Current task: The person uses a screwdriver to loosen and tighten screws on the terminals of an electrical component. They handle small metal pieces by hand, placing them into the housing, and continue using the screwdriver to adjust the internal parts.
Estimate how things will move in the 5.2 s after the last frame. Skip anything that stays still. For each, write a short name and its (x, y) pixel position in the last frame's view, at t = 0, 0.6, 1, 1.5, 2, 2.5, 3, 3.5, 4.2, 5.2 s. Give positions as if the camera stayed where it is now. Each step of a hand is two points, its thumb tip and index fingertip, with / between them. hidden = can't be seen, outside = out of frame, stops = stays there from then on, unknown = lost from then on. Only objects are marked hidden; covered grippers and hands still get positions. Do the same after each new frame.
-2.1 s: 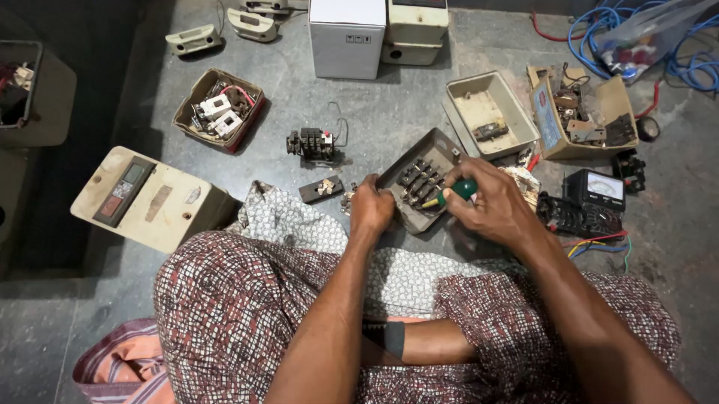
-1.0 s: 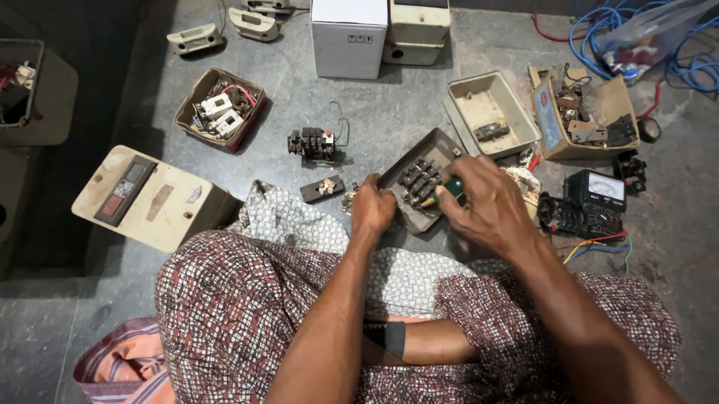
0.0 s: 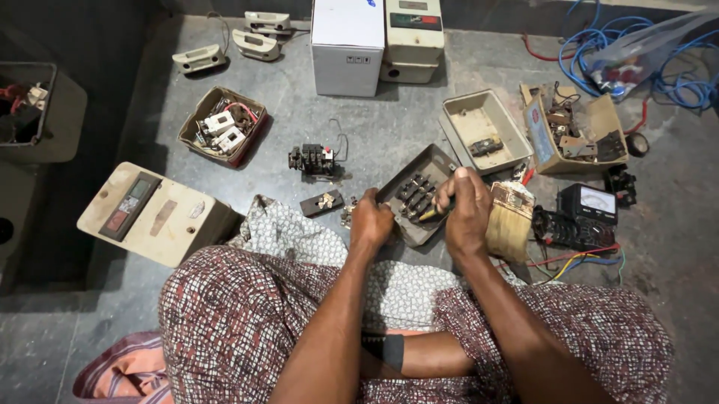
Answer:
green-handled screwdriver with yellow shaft: (438, 210) (438, 211) (436, 212) (432, 214) (441, 212) (424, 216) (426, 217) (423, 222) (434, 218) (437, 218)
left hand: (385, 200)/(377, 185) (384, 208)/(377, 192) (385, 209)/(376, 190) (386, 205)/(378, 191) (383, 201)/(375, 189) (379, 204)/(375, 192) (379, 206)/(373, 194) (380, 206)/(374, 193) (378, 212)/(372, 195) (376, 212)/(370, 195)
right hand: (466, 171)/(451, 193) (468, 178)/(451, 198) (460, 178)/(445, 198) (453, 186)/(441, 207) (467, 178)/(453, 196) (428, 190)/(446, 197) (428, 210)/(448, 204) (439, 227)/(426, 204) (442, 216)/(455, 206) (442, 209)/(459, 201)

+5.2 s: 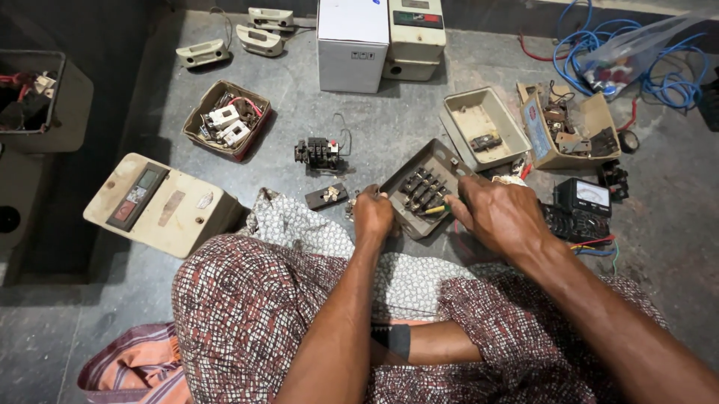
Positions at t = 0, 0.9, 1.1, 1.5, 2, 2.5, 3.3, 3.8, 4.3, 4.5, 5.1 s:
green-handled screwdriver with yellow shaft: (445, 206) (443, 202) (439, 205) (448, 202) (544, 172) (479, 157) (500, 162) (502, 182) (471, 189) stops
grey metal housing with terminal block: (424, 189) (422, 188) (424, 188) (424, 188) (427, 178) (426, 173) (432, 188) (428, 184) (424, 183) (424, 183) (428, 176)
left hand: (382, 203)/(375, 187) (383, 204)/(374, 185) (388, 198)/(376, 184) (403, 213)/(377, 193) (395, 198)/(368, 166) (405, 207)/(384, 183) (382, 190)/(378, 159) (388, 178)/(374, 152) (400, 181)/(383, 153) (404, 204)/(384, 181) (394, 191)/(390, 170)
right hand: (450, 197)/(466, 190) (450, 206)/(450, 188) (446, 201)/(450, 189) (459, 216)/(451, 185) (591, 135)/(583, 150) (467, 162)/(468, 138) (474, 170)/(470, 164) (474, 189)/(475, 183) (458, 192)/(465, 190) (460, 194)/(465, 193) (457, 201)/(462, 198)

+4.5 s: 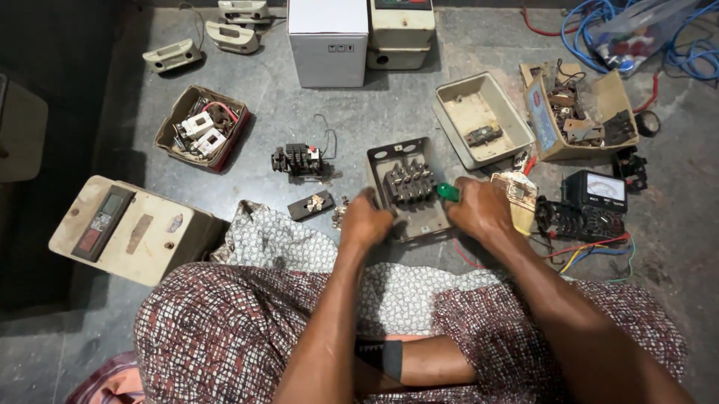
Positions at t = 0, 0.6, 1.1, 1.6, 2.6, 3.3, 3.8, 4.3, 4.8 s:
green-handled screwdriver with yellow shaft: (461, 195) (460, 198) (477, 183) (491, 172) (450, 175) (447, 174) (442, 178) (430, 193) (426, 195)
left hand: (389, 215)/(368, 189) (378, 201)/(373, 177) (385, 214)/(378, 213) (390, 221)/(368, 196) (393, 223)/(397, 201) (394, 218)/(400, 205) (396, 217)/(396, 205) (396, 227)/(394, 210) (396, 224)/(393, 211)
right hand: (450, 200)/(456, 197) (446, 208)/(453, 204) (446, 179)/(457, 192) (554, 119)/(518, 144) (490, 138)/(468, 159) (488, 131)/(463, 152) (472, 138)/(455, 155) (444, 168)/(433, 184) (453, 176)/(444, 200)

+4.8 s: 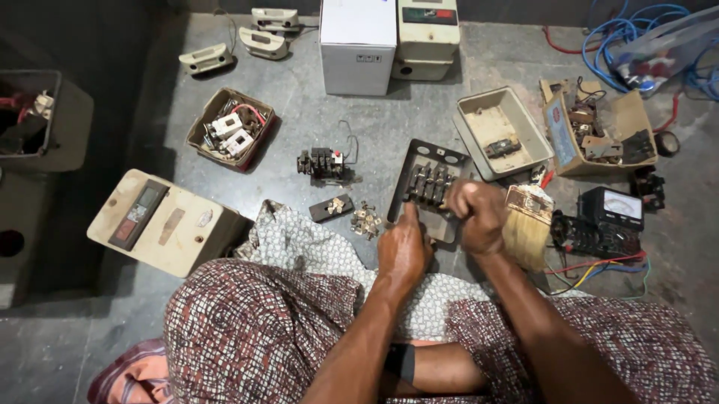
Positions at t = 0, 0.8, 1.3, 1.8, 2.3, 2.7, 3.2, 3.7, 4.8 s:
green-handled screwdriver with yellow shaft: (449, 205) (461, 210) (467, 210) (460, 208) (461, 206) (462, 207) (465, 208) (460, 205) (458, 204)
left hand: (415, 232)/(413, 219) (423, 235)/(411, 216) (422, 232)/(409, 214) (429, 241)/(417, 228) (430, 237)/(420, 226) (427, 237)/(417, 225) (425, 236)/(417, 224) (421, 241)/(414, 227) (426, 238)/(416, 231)
right hand: (477, 188)/(467, 210) (488, 188)/(469, 204) (504, 190)/(480, 205) (493, 184)/(475, 202) (497, 184)/(475, 201) (498, 186)/(476, 202) (503, 184)/(478, 203) (496, 174)/(474, 193) (479, 174)/(469, 193)

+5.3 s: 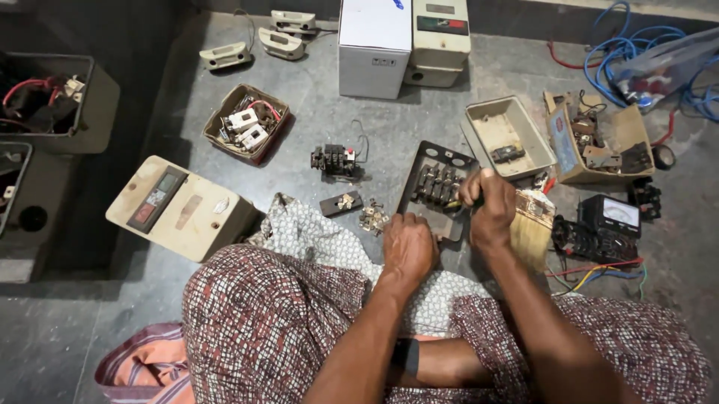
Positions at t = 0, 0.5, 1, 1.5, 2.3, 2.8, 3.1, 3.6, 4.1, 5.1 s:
right hand: (492, 173)/(479, 197) (488, 173)/(477, 195) (495, 171)/(476, 193) (515, 183)/(491, 202) (488, 178)/(476, 205) (470, 183)/(456, 197) (466, 192)/(475, 185) (471, 202)/(479, 196) (466, 206)/(456, 190) (489, 197)/(504, 190)

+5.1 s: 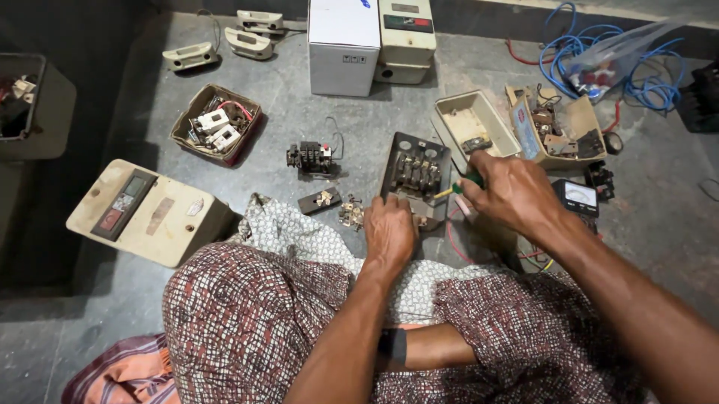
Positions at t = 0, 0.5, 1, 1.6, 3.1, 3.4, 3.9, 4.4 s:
green-handled screwdriver with yellow shaft: (456, 189) (459, 180) (459, 177) (458, 174) (454, 175) stops
right hand: (466, 184)/(479, 178) (467, 174)/(476, 156) (470, 171)/(479, 156) (469, 165)/(483, 154) (461, 166)/(479, 158) (459, 162)/(482, 162) (459, 165)/(483, 160) (452, 158)/(463, 157)

